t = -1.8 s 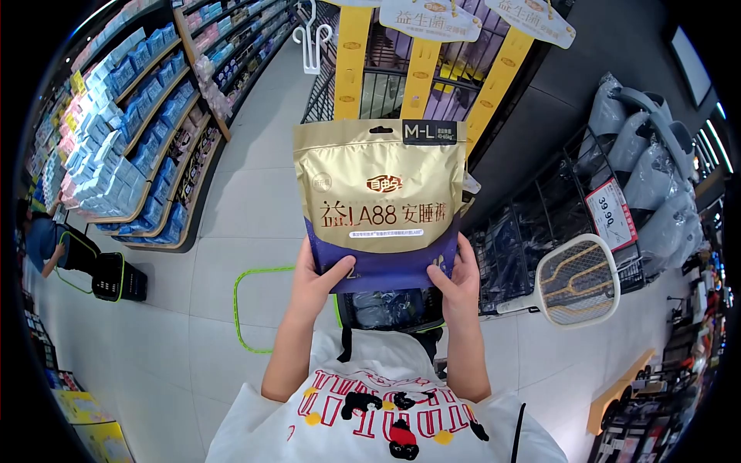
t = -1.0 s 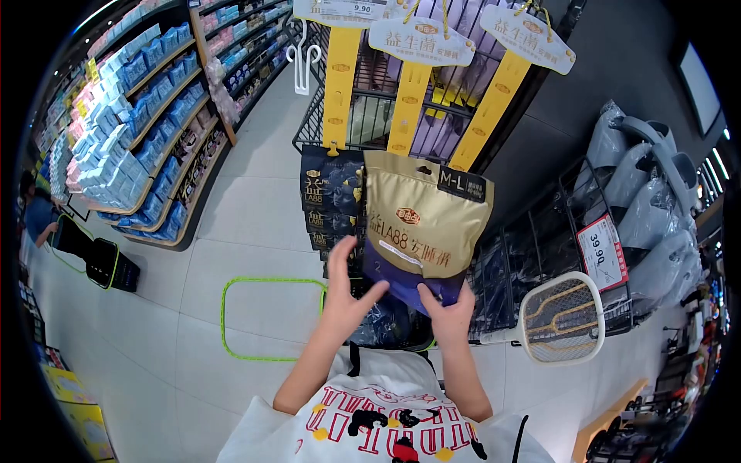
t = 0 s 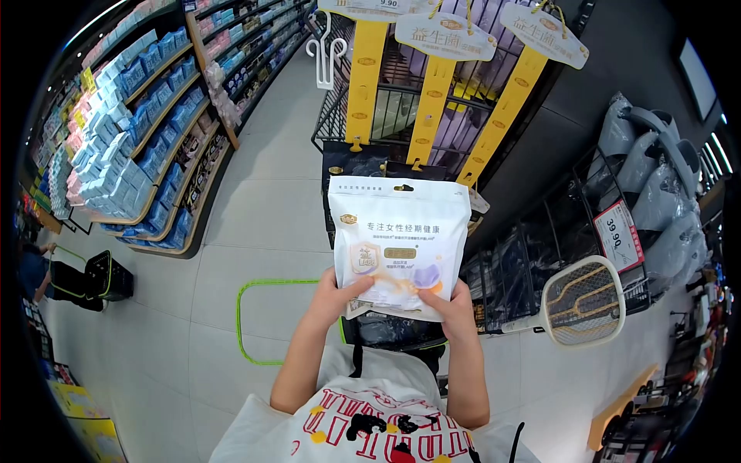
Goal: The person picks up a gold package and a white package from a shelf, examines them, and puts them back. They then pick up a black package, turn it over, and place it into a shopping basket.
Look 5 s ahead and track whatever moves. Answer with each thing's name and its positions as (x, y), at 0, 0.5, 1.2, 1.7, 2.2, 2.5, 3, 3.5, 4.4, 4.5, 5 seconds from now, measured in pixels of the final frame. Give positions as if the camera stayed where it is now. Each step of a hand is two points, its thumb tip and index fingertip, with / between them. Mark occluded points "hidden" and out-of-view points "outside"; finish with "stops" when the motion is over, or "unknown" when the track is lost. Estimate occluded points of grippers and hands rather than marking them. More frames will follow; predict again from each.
gold and purple package with white back: (398, 247) (412, 248) (419, 236) (427, 242) (427, 271) (458, 237) (471, 209) (481, 210) (473, 201) stops
left hand: (369, 281)/(366, 262) (383, 279)/(381, 265) (391, 260)/(376, 232) (411, 298)/(405, 246) (407, 289)/(404, 276) (405, 267)/(401, 254) (337, 401)/(329, 403) (357, 395)/(351, 397) (335, 201)/(312, 184) (335, 185)/(314, 167) (347, 187)/(340, 172)
right hand: (420, 291)/(424, 272) (429, 293)/(434, 274) (441, 273)/(439, 261) (405, 302)/(424, 268) (450, 299)/(466, 279) (468, 264)/(474, 251) (478, 224)/(481, 214) (481, 228)/(483, 226) (450, 357)/(450, 361) (443, 355)/(443, 354) (419, 355)/(422, 351)

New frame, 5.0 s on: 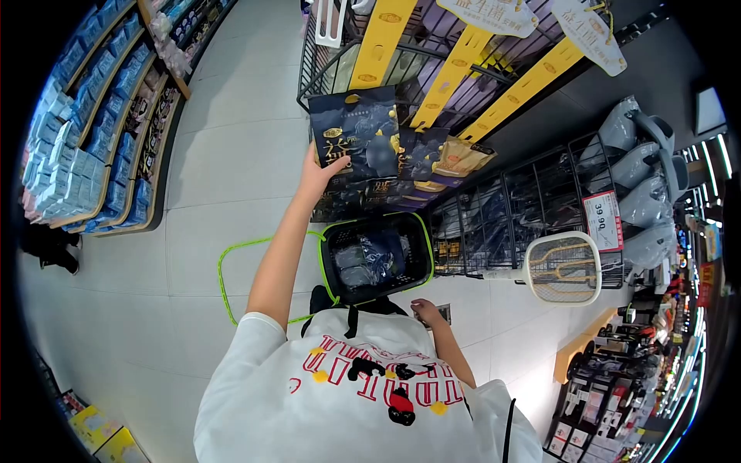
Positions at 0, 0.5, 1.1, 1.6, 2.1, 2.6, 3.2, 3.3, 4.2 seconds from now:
black package with gold lettering: (357, 135) (417, 207) (500, 251) (508, 260) (508, 259) (502, 250) (497, 249) (501, 255) (501, 282)
left hand: (349, 158)/(337, 138) (403, 231)/(380, 194) (488, 279)/(475, 252) (493, 289)/(475, 258) (486, 285)/(477, 253) (484, 270)/(477, 243) (478, 277)/(463, 242) (490, 290)/(474, 248) (487, 313)/(472, 279)
right hand: (410, 304)/(412, 300) (466, 224)/(447, 202) (508, 268)/(506, 240) (519, 275)/(514, 247) (525, 262)/(515, 244) (508, 261)/(503, 236) (501, 267)/(495, 238) (504, 270)/(498, 242) (507, 293)/(498, 263)

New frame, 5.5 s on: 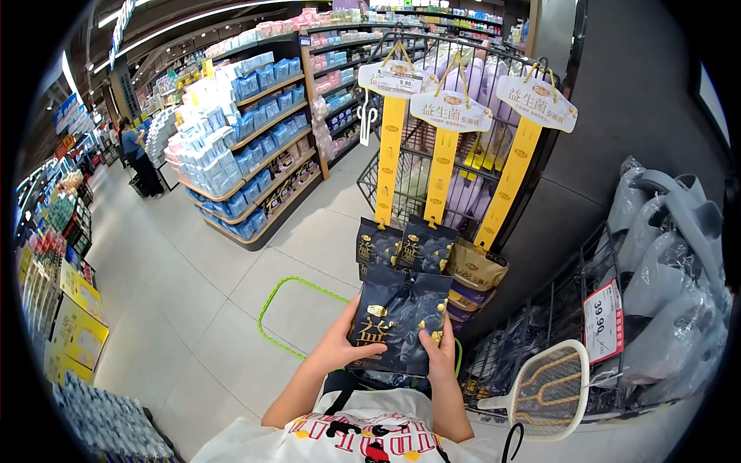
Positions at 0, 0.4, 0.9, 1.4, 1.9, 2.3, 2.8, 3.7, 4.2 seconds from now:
black package with gold lettering: (399, 321) (406, 321) (411, 318) (414, 320) (413, 317) (407, 315) (411, 315) (410, 311) (410, 308)
left hand: (383, 346)/(368, 289) (378, 332)/(370, 289) (386, 328)/(379, 288) (390, 335)/(380, 290) (383, 343)/(376, 295) (383, 338)/(373, 289) (388, 339)/(376, 289) (385, 332)/(380, 299) (388, 343)/(381, 297)
right hand: (421, 329)/(435, 302) (425, 334)/(443, 305) (430, 331)/(445, 303) (433, 331)/(450, 303) (431, 328)/(446, 300) (426, 323)/(442, 296) (430, 324)/(447, 298) (429, 320)/(446, 296) (432, 318)/(451, 294)

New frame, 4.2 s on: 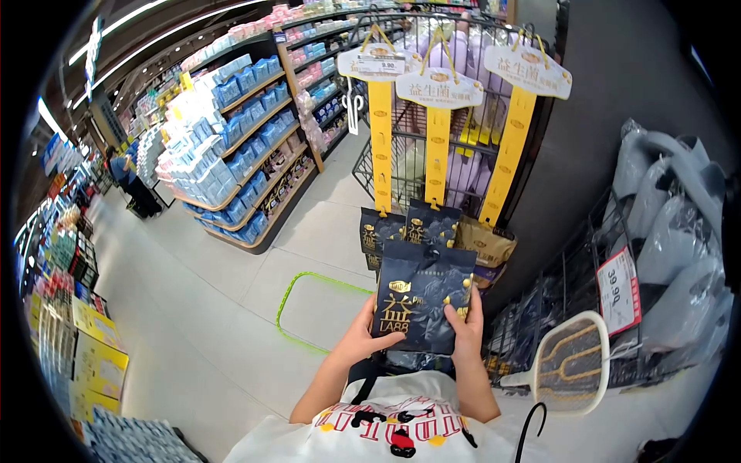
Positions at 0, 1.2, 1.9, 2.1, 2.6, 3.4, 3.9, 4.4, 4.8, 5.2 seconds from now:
black package with gold lettering: (423, 297) (424, 298) (423, 305) (423, 304) (421, 297) (421, 292) (420, 293) (431, 288) (393, 282) (412, 296)
left hand: (404, 336)/(392, 290) (395, 337)/(374, 282) (393, 348)/(384, 288) (391, 348)/(388, 292) (394, 328)/(394, 303) (393, 324)/(388, 297) (379, 330)/(388, 296) (418, 331)/(409, 288) (388, 325)/(386, 296) (386, 331)/(390, 306)
right hand: (446, 305)/(462, 278) (437, 331)/(465, 279) (439, 327)/(456, 285) (440, 325)/(454, 286) (428, 322)/(460, 279) (434, 331)/(468, 279) (448, 329)/(460, 281) (429, 342)/(443, 292) (414, 340)/(412, 314) (439, 326)/(457, 283)

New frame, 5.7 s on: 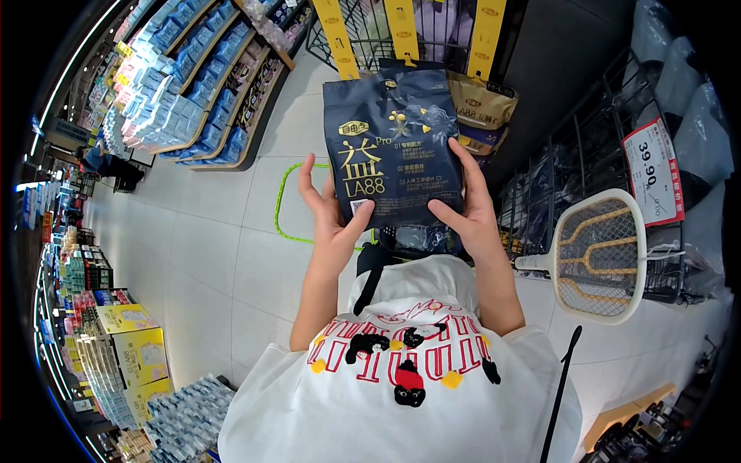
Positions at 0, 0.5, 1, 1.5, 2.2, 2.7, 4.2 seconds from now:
left hand: (372, 199)/(330, 152) (377, 212)/(347, 170) (365, 218)/(341, 175) (366, 217)/(339, 177) (368, 216)/(338, 173) (364, 213)/(332, 167) (362, 200)/(330, 156)
right hand: (431, 202)/(450, 140) (425, 205)/(418, 173) (411, 211)/(423, 166) (411, 210)/(408, 169) (416, 209)/(402, 175) (420, 205)/(425, 163) (420, 203)/(421, 179)

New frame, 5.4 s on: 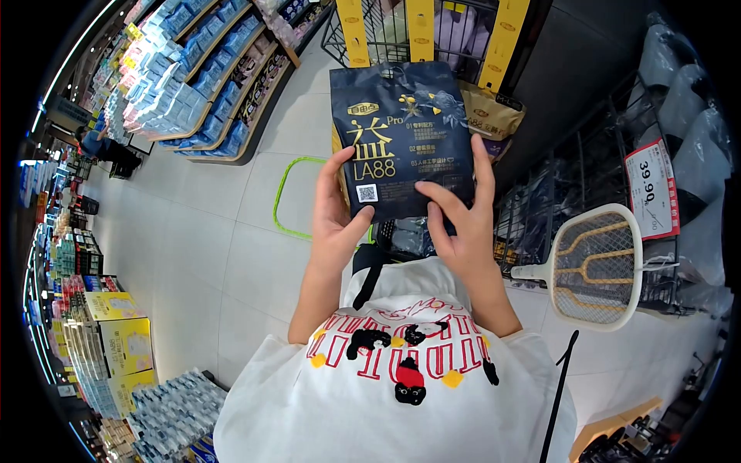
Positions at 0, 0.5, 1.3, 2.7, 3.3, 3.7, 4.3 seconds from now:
black package with gold lettering: (402, 141) (403, 149) (402, 145) (421, 264) (385, 193) (318, 188) (284, 177)
left hand: (369, 207)/(348, 146) (364, 215)/(344, 147) (357, 212)/(337, 144) (396, 265)/(396, 259) (382, 211)/(383, 204) (315, 198)/(313, 192) (273, 181)/(279, 182)
right hand: (438, 201)/(428, 180) (442, 212)/(454, 190) (447, 215)/(460, 196) (431, 262)/(431, 256) (378, 222)/(381, 202) (377, 141)/(389, 134) (362, 127)/(375, 121)

